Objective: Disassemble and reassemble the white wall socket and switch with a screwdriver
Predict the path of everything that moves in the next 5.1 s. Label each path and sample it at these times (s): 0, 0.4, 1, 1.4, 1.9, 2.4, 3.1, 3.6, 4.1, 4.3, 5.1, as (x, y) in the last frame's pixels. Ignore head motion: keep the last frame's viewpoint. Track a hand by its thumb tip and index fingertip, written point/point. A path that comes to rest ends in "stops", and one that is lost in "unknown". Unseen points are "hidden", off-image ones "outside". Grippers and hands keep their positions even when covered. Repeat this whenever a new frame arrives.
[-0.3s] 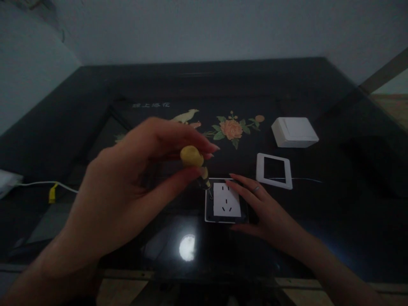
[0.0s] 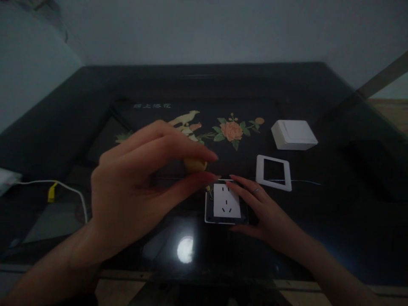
yellow and black screwdriver: (200, 170) (204, 175) (206, 171) (207, 176) (216, 179) (216, 174) (204, 180) (205, 178) (205, 180) (209, 176) (216, 183)
left hand: (209, 167)/(211, 153) (216, 176)/(221, 167) (209, 174)/(220, 149) (208, 179)/(226, 167) (222, 187)/(238, 172) (219, 181)/(233, 159) (226, 191)/(223, 167) (222, 187)/(219, 162) (228, 194)/(225, 173) (224, 193)/(233, 159) (220, 187)/(243, 178)

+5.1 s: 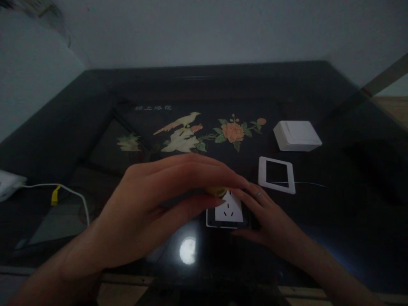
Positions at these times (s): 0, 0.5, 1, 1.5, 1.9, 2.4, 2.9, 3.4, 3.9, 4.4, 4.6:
yellow and black screwdriver: (217, 192) (210, 194) (214, 191) (203, 182) (193, 174) (200, 176) (203, 175) (208, 181) (205, 199) (212, 185) (211, 188)

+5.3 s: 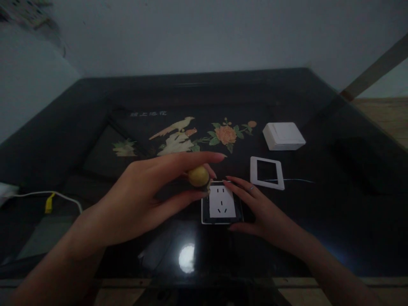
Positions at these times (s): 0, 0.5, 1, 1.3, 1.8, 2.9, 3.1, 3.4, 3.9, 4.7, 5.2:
yellow and black screwdriver: (201, 179) (195, 177) (195, 145) (200, 154) (203, 158) hidden hidden hidden hidden (205, 160) (205, 160)
white socket cover frame: (266, 173) (266, 173) (271, 173) (268, 173) (268, 172) (261, 168) (262, 168) (261, 167) (262, 162) (233, 189) (224, 191)
left hand: (199, 188)/(221, 158) (201, 186)/(202, 164) (196, 149)/(190, 140) (199, 156)/(197, 152) (200, 162)/(201, 156) (242, 167)/(249, 156) (250, 178)/(261, 158) (248, 182)/(260, 158) (251, 170)/(255, 165) (218, 220)/(221, 169) (213, 223)/(216, 176)
right hand: (231, 225)/(223, 183) (229, 230)/(222, 181) (263, 182)/(257, 157) (276, 185)/(273, 155) (271, 188)/(269, 156) (260, 186)/(258, 158) (262, 183)/(257, 160) (261, 180)/(256, 159) (268, 171)/(260, 169) (243, 213)/(240, 212) (238, 219)/(231, 199)

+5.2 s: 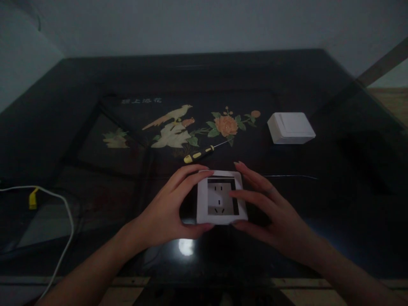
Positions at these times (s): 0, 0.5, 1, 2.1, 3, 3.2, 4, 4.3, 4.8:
right hand: (237, 222)/(229, 200) (243, 234)/(238, 187) (236, 220)/(230, 191) (235, 224)/(229, 195) (230, 229)/(226, 180) (228, 221)/(223, 179) (228, 221)/(221, 178) (227, 222)/(221, 176) (230, 218)/(222, 177)

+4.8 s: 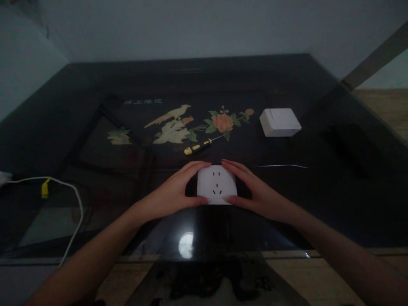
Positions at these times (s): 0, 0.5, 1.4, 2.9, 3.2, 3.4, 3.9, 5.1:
yellow and black screwdriver: (201, 146) (201, 146) (201, 146) (201, 146) (201, 146) (201, 146) (212, 139) hidden
white wall socket: (217, 185) (217, 184) (218, 185) (292, 145) (292, 145) (289, 148) stops
white socket cover frame: (217, 184) (217, 183) (218, 185) (294, 144) (294, 144) (290, 147) stops
left hand: (209, 198)/(214, 165) (204, 174)/(212, 165) (185, 181)/(192, 166) (294, 155)/(280, 131) (296, 157)/(282, 132) (269, 153)/(276, 131) (214, 144)/(218, 138) unknown
right hand: (226, 198)/(219, 163) (231, 181)/(219, 165) (248, 198)/(242, 172) (304, 149)/(301, 137) (304, 150)/(301, 136) (305, 149)/(303, 135) (296, 152)/(298, 137) (295, 153)/(297, 138)

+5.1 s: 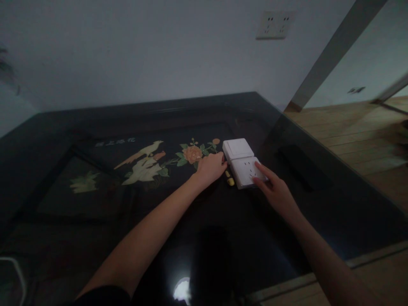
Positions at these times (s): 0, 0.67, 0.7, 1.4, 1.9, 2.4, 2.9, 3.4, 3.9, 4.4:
yellow and black screwdriver: hidden (227, 176) (227, 176) (216, 174) stops
right hand: (253, 178)/(253, 163) (254, 178)/(254, 164) (254, 178)/(254, 163) (203, 195)/(203, 207) (181, 219)/(200, 226) (180, 221)/(199, 225) (180, 221)/(200, 224) (182, 221)/(199, 224) (185, 224)/(201, 223) (190, 221)/(203, 219)

